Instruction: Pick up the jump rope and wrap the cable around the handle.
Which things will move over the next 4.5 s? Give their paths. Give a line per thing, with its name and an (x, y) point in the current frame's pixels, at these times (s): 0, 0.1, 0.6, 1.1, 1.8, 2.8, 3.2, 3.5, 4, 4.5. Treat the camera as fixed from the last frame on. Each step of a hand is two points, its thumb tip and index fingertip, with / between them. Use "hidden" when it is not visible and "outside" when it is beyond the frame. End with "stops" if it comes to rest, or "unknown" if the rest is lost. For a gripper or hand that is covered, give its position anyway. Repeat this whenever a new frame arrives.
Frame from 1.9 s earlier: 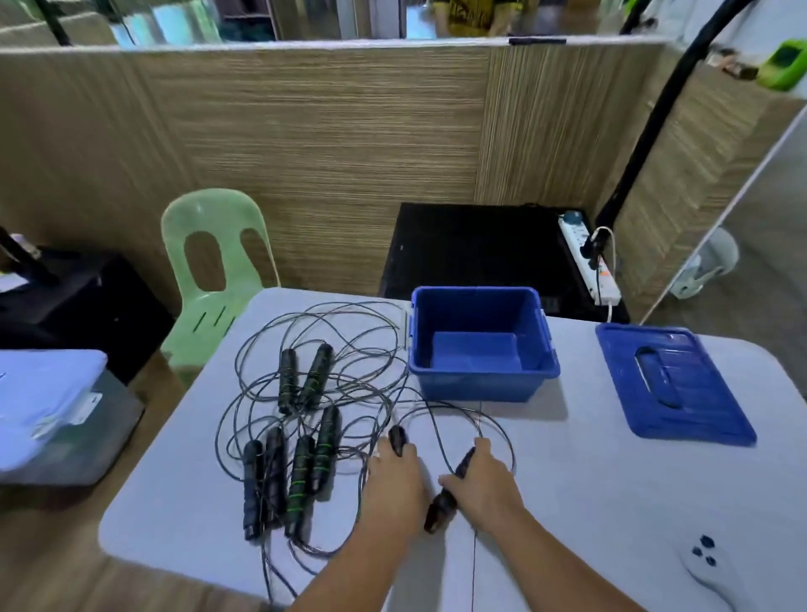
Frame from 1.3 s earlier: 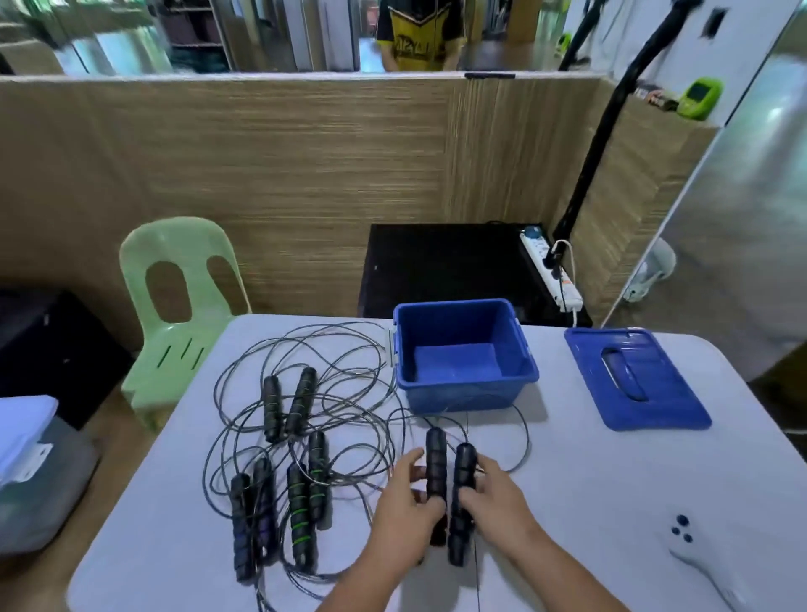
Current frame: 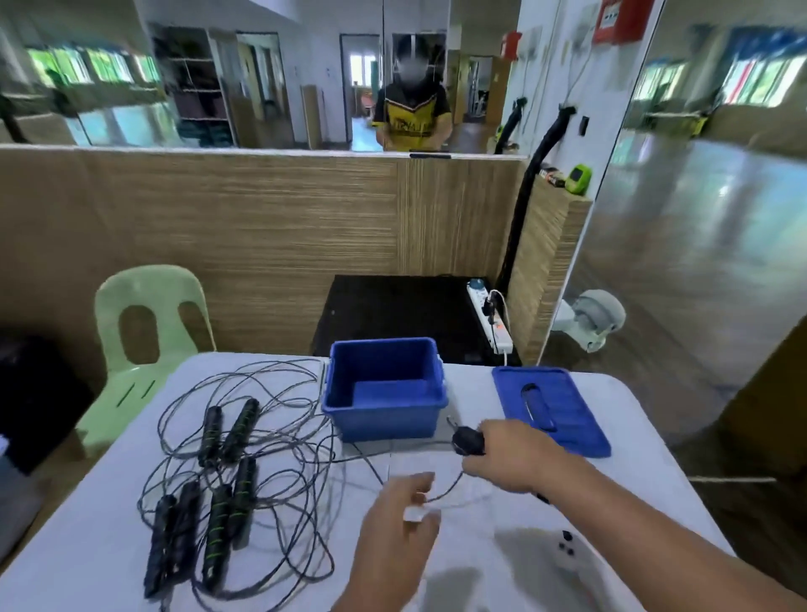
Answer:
black-handled jump rope: (485, 448) (500, 421) (570, 278) (583, 249) (554, 264) (560, 270) (568, 269) (570, 272) (563, 285) (538, 336)
left hand: (436, 512)/(441, 478) (436, 469)/(436, 433) (487, 332)/(489, 334) (513, 248)/(525, 277) (526, 268)/(520, 279) (493, 252)/(499, 288) (489, 292)/(494, 327) (490, 306)/(497, 343) (505, 346)/(518, 383) (488, 298)/(453, 310)
right hand: (466, 463)/(487, 456) (483, 434)/(498, 416) (548, 318)/(533, 272) (549, 279)/(551, 236) (521, 290)/(524, 241) (540, 264)/(529, 245) (575, 243)/(565, 212) (590, 236)/(576, 210) (595, 241)/(588, 225) (547, 290)/(550, 282)

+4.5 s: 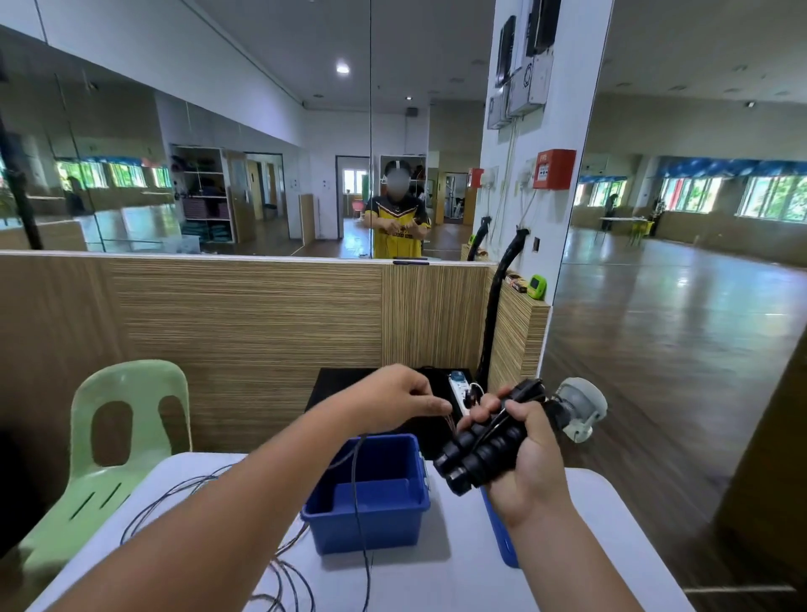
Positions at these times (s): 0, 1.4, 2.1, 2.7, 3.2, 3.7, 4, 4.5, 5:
black-handled jump rope: (496, 440) (451, 458) (437, 482) (447, 474) (448, 453) (450, 452) (450, 450) (428, 427) (412, 413)
left hand: (453, 405)/(423, 416) (425, 509)/(433, 548) (389, 462)/(383, 476) (405, 429)/(393, 462) (401, 451)/(405, 465) (411, 450)/(407, 478) (423, 451)/(411, 432) (391, 434)/(395, 436) (382, 411)/(376, 415)
right hand: (499, 400)/(501, 393) (479, 414)/(465, 415) (458, 433)/(439, 436) (461, 429)/(438, 428) (459, 414)/(447, 416) (462, 413)/(453, 411) (479, 409)/(456, 405) (425, 423)/(410, 417) (383, 468)/(362, 499)

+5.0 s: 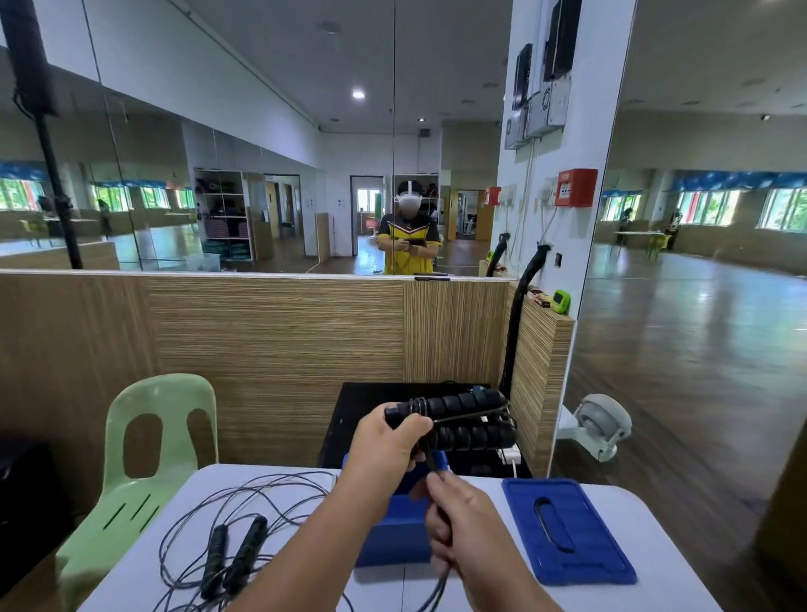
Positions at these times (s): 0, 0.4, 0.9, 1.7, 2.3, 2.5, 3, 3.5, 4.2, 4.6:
black-handled jump rope: (456, 421) (467, 429) (474, 438) (464, 466) (445, 462) (435, 460) (430, 428) (428, 435) (414, 484) (408, 482)
left hand: (426, 420)/(421, 423) (432, 421)/(429, 417) (429, 404)/(434, 432) (423, 422)/(425, 448) (404, 423)/(407, 445) (397, 422)/(398, 438) (412, 407)/(399, 436) (416, 415)/(393, 420) (388, 460)/(368, 469) (385, 454)/(365, 462)
right hand: (431, 474)/(412, 503) (434, 479)/(426, 516) (433, 480)/(425, 534) (453, 436)/(461, 433) (426, 396)/(432, 422) (427, 412)/(428, 438) (409, 461)/(414, 479) (402, 478)/(410, 495) outside (448, 608)/(453, 610)

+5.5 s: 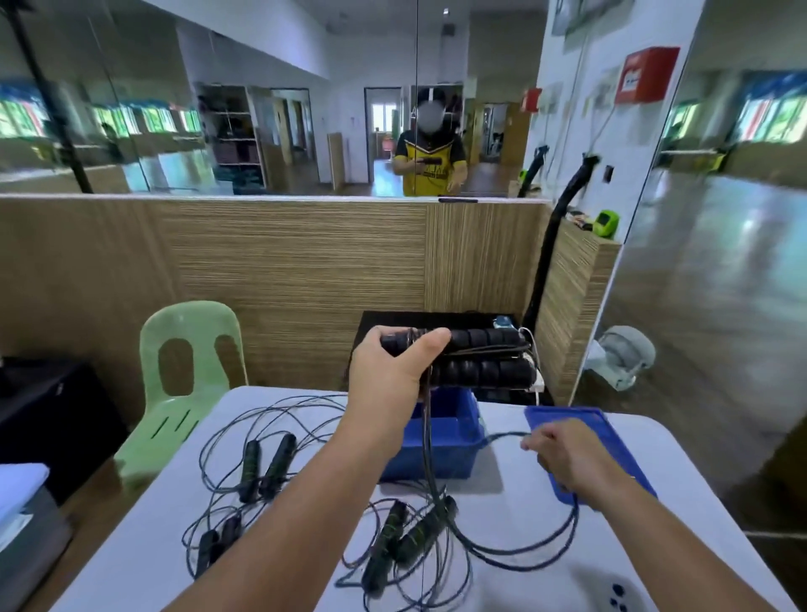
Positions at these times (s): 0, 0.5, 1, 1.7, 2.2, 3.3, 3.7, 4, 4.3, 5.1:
black-handled jump rope: (464, 358) (504, 396) (498, 399) (481, 418) (474, 432) (464, 405) (474, 405) (475, 405) (470, 400) (432, 387)
left hand: (444, 331)/(421, 336) (486, 365)/(461, 368) (478, 366)/(455, 372) (423, 364)/(431, 398) (423, 376)/(432, 403) (422, 352)/(424, 383) (424, 360)/(428, 396) (424, 358)/(430, 387) (420, 348)/(422, 382) (386, 347)/(393, 380)
right hand: (536, 447)/(544, 462) (557, 572)/(567, 567) (453, 474)/(422, 501) (444, 466)/(452, 502) (470, 402)/(495, 412) (431, 457)/(435, 491) (449, 450)/(453, 481) (470, 387)/(468, 392) (444, 346)/(475, 352) (415, 412)/(424, 449)

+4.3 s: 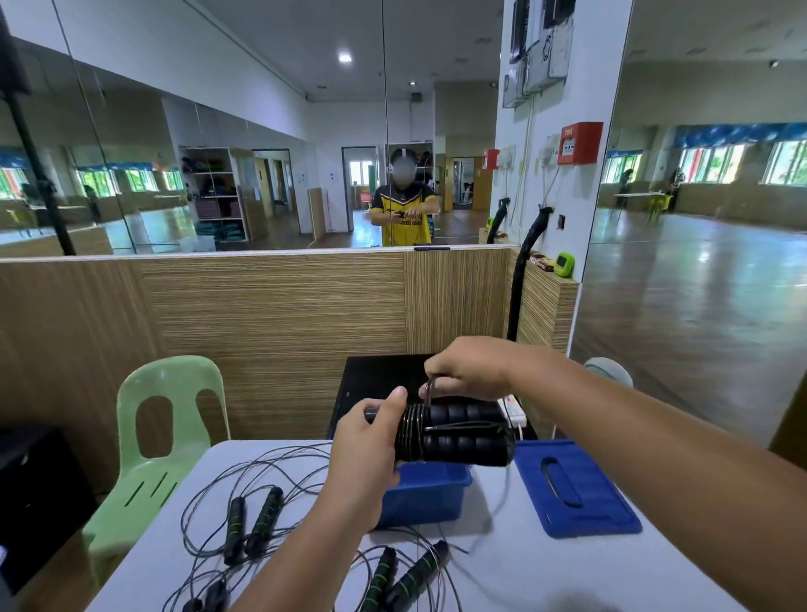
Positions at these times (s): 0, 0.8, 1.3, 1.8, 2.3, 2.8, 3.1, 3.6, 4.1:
black-handled jump rope: (446, 433) (411, 423) (447, 441) (464, 477) (441, 469) (442, 441) (474, 460) (471, 478) (442, 455)
left hand: (398, 387)/(402, 419) (368, 388)/(376, 420) (397, 397)/(403, 432) (421, 416)/(423, 447) (401, 410)/(404, 435) (392, 403)/(395, 438) (425, 414)/(426, 446) (425, 423)/(433, 450) (399, 414)/(401, 431)
right hand: (420, 385)/(449, 388) (396, 446)/(406, 480) (422, 495)/(427, 519) (451, 414)/(473, 411) (438, 433)/(472, 455) (437, 513)/(437, 557) (475, 515)/(499, 542) (485, 423)/(490, 443) (456, 402)/(460, 427)

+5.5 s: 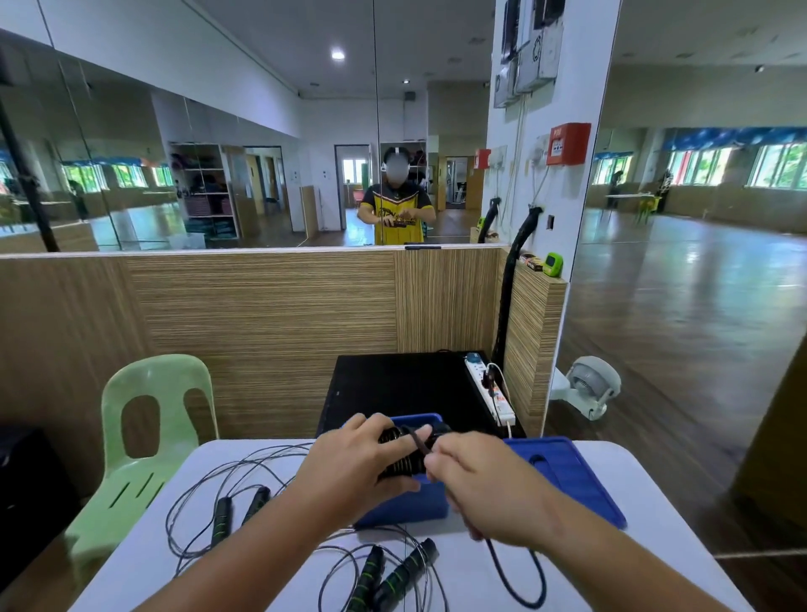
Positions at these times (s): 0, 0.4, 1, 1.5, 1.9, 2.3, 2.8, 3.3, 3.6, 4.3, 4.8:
black-handled jump rope: (411, 450) (423, 442) (463, 460) (467, 512) (464, 493) (452, 483) (443, 482) (435, 487) (435, 491) (440, 505) (440, 511)
left hand: (417, 484)/(423, 434) (426, 470)/(432, 419) (473, 495)/(478, 422) (466, 561)/(489, 490) (454, 519)/(486, 453) (455, 516)/(471, 449) (460, 516)/(458, 465) (456, 517)/(441, 492) (457, 514)/(440, 493) (460, 529)/(451, 479) (463, 534)/(455, 494)
right hand: (432, 454)/(437, 490) (444, 515)/(442, 547) (452, 487)/(454, 521) (453, 447)/(457, 433) (468, 431)/(487, 450) (473, 441)/(452, 440) (461, 477)/(455, 466) (446, 487)/(450, 499) (447, 502)/(434, 467) (458, 493)/(443, 481) (462, 511)/(448, 491)

